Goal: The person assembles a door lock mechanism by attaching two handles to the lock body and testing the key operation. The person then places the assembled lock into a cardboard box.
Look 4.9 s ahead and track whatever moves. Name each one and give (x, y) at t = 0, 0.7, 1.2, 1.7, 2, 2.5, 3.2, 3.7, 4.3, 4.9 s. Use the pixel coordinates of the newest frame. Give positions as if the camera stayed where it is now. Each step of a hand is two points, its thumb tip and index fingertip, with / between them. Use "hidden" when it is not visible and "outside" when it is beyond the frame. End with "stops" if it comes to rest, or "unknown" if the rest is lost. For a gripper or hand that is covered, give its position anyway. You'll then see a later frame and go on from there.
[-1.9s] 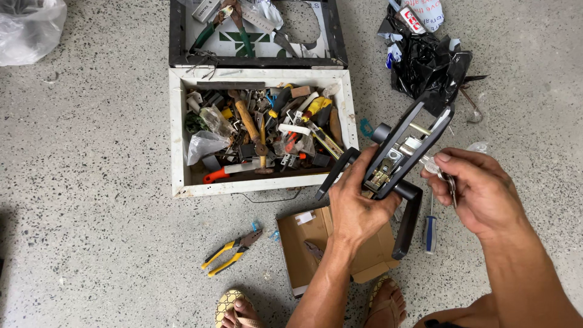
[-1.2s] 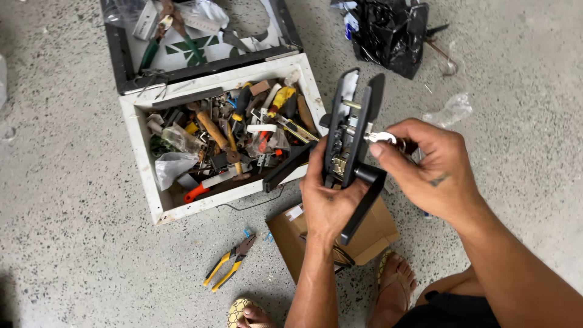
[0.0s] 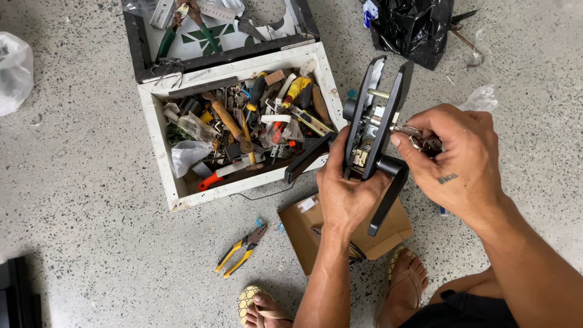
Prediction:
black door lock with handles: (373, 128) (371, 122) (381, 128) (377, 125) (378, 125) (377, 126) (378, 126) (382, 128) (389, 129) (398, 130)
bunch of silver keys: (412, 136) (412, 130) (430, 138) (415, 126) (413, 129) (418, 132) (412, 128) (421, 132) (422, 131) (429, 134)
left hand: (385, 172)/(354, 125) (380, 168)/(350, 123) (389, 167)/(357, 123) (386, 168)/(355, 120) (385, 171)/(355, 123) (387, 168)/(352, 121) (389, 173)/(356, 123) (388, 175)/(361, 122) (393, 174)/(365, 122) (399, 174)/(373, 119)
right hand: (397, 134)/(412, 134) (400, 134)/(412, 127) (431, 120)/(422, 127) (407, 138)/(407, 137) (405, 132)/(411, 130) (423, 128)/(415, 136) (413, 135)/(411, 135) (407, 136)/(422, 128) (429, 126)/(427, 132) (437, 139)/(430, 140)

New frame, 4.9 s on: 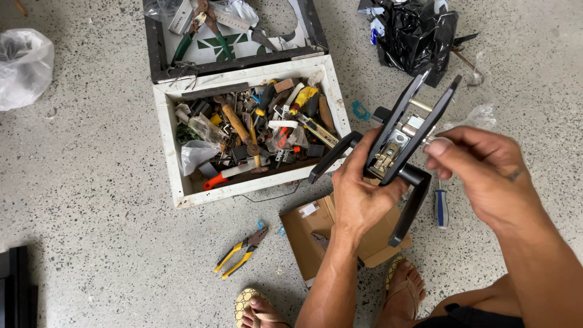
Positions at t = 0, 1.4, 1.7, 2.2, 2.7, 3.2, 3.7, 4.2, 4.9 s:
black door lock with handles: (403, 137) (409, 140) (406, 137) (424, 143) (413, 143) (412, 143) (410, 145) (409, 143) (418, 148)
bunch of silver keys: (432, 142) (454, 160) (450, 155) (471, 176) (452, 156) (438, 149) (448, 155) (450, 157) (462, 174)
left hand: (402, 179)/(379, 126) (408, 184)/(387, 131) (410, 184)/(388, 132) (414, 186)/(398, 131) (408, 190)/(389, 134) (408, 188)/(386, 134) (405, 191)/(389, 136) (406, 186)/(384, 134) (404, 186)/(389, 136)
right hand: (440, 148)/(433, 148) (436, 160)/(455, 147) (440, 154)/(455, 154) (469, 148)/(461, 165) (440, 157)/(449, 158) (443, 155)/(439, 156) (435, 158)/(449, 154) (438, 157)/(451, 156) (457, 152)/(443, 154)

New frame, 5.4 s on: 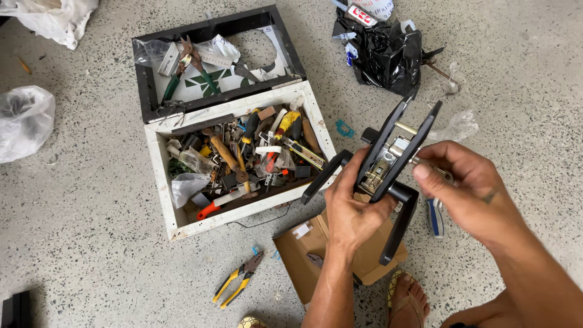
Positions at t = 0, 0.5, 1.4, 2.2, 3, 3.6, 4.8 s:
black door lock with handles: (393, 156) (387, 154) (380, 157) (385, 157) (397, 162) (383, 159) (376, 158)
bunch of silver keys: (426, 165) (430, 168) (417, 164) (420, 168) (426, 182) (416, 171) (411, 171)
left hand: (391, 195)/(366, 147) (391, 198)/(369, 152) (386, 199)/(361, 153) (391, 200)/(366, 152) (385, 200)/(363, 152) (382, 201)/(357, 154) (378, 201)/(352, 154)
right hand: (425, 165)/(418, 169) (414, 168)/(421, 165) (412, 173)/(413, 168) (410, 167)/(422, 160) (432, 159)/(420, 160) (413, 178)/(417, 171) (403, 181)/(420, 166)

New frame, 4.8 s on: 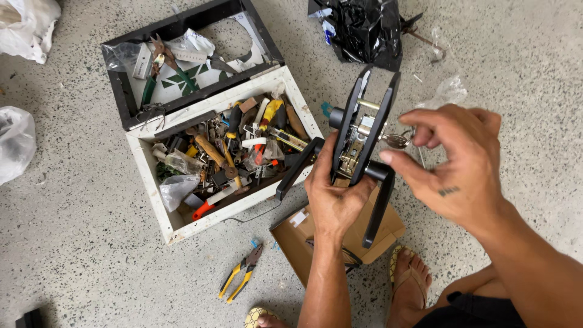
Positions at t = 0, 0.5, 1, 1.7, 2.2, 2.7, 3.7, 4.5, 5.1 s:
black door lock with handles: (362, 133) (341, 131) (323, 133) (356, 150) (369, 145) (369, 164) (362, 154) (358, 147) (372, 153)
bunch of silver keys: (395, 141) (372, 135) (350, 140) (385, 159) (422, 159) (428, 194) (414, 167) (391, 159) (389, 160)
left hand: (368, 177)/(337, 133) (356, 169)/(324, 131) (340, 170)/(309, 136) (361, 186)/(331, 143) (363, 182)/(333, 139) (346, 173)/(332, 146) (340, 184)/(322, 144) (355, 183)/(326, 139) (370, 211)/(352, 159)

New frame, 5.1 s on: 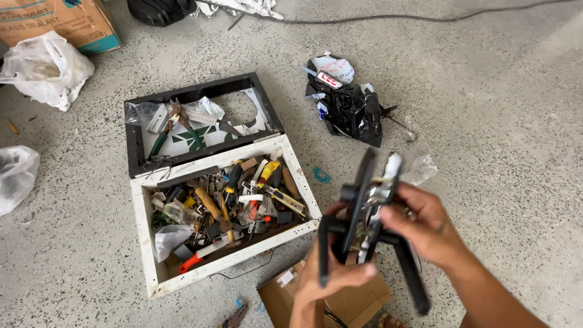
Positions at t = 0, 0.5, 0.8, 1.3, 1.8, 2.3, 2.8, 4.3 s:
black door lock with handles: (366, 210) (343, 214) (344, 209) (341, 190) (336, 186) (339, 185) (264, 192) outside
bunch of silver keys: (377, 218) (381, 218) (375, 219) (359, 186) (348, 178) (400, 204) (368, 244) (295, 273)
left hand: (365, 261)/(349, 214) (358, 250)/(359, 223) (354, 248)/(356, 223) (352, 224)/(331, 192) (338, 208)/(344, 198) (347, 218)/(319, 186) (283, 217)/(253, 199) outside
right hand: (382, 210)/(367, 192) (371, 227)/(374, 208) (378, 221)/(378, 210) (360, 188)/(361, 180) (367, 179)/(364, 178) (395, 170)/(397, 171) (352, 223)/(355, 223) (332, 277)/(329, 258)

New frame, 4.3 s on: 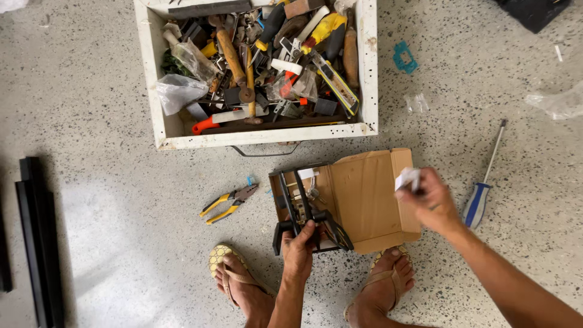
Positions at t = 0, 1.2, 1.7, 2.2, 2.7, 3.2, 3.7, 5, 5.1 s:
black door lock with handles: (299, 208) (324, 184) (325, 192) (328, 198) (330, 202) (320, 189) (317, 197) (302, 202) (302, 202)
open cardboard box: (344, 204) (344, 204) (344, 204) (344, 204) (344, 204) (356, 214) (348, 221) stops
yellow-handled pliers: (230, 202) (230, 202) (230, 202) (230, 202) (230, 202) (230, 202) (230, 202) (246, 143) (247, 119)
dark rusty pliers: (333, 233) (333, 233) (345, 237) (350, 225) (404, 155) (372, 81) (372, 81) (372, 81) (378, 86)
metal strike plate: (408, 180) hidden hidden (364, 236) (431, 149) (408, 119) (352, 101) (326, 190) (326, 190)
left hand: (313, 218)/(307, 211) (334, 190)/(345, 189) (332, 195)/(352, 195) (325, 201)/(351, 202) (345, 208)/(340, 206) (334, 208)/(320, 199) (304, 223)/(301, 216) (255, 151)/(236, 128) (254, 136)/(233, 110)
right hand: (387, 189)/(392, 169) (350, 209)/(339, 184) (355, 212)/(353, 202) (354, 221)/(350, 221) (411, 133)/(409, 140) (390, 98)/(393, 96) (352, 98)/(351, 63) (364, 115)/(367, 100) (360, 110)/(364, 87)

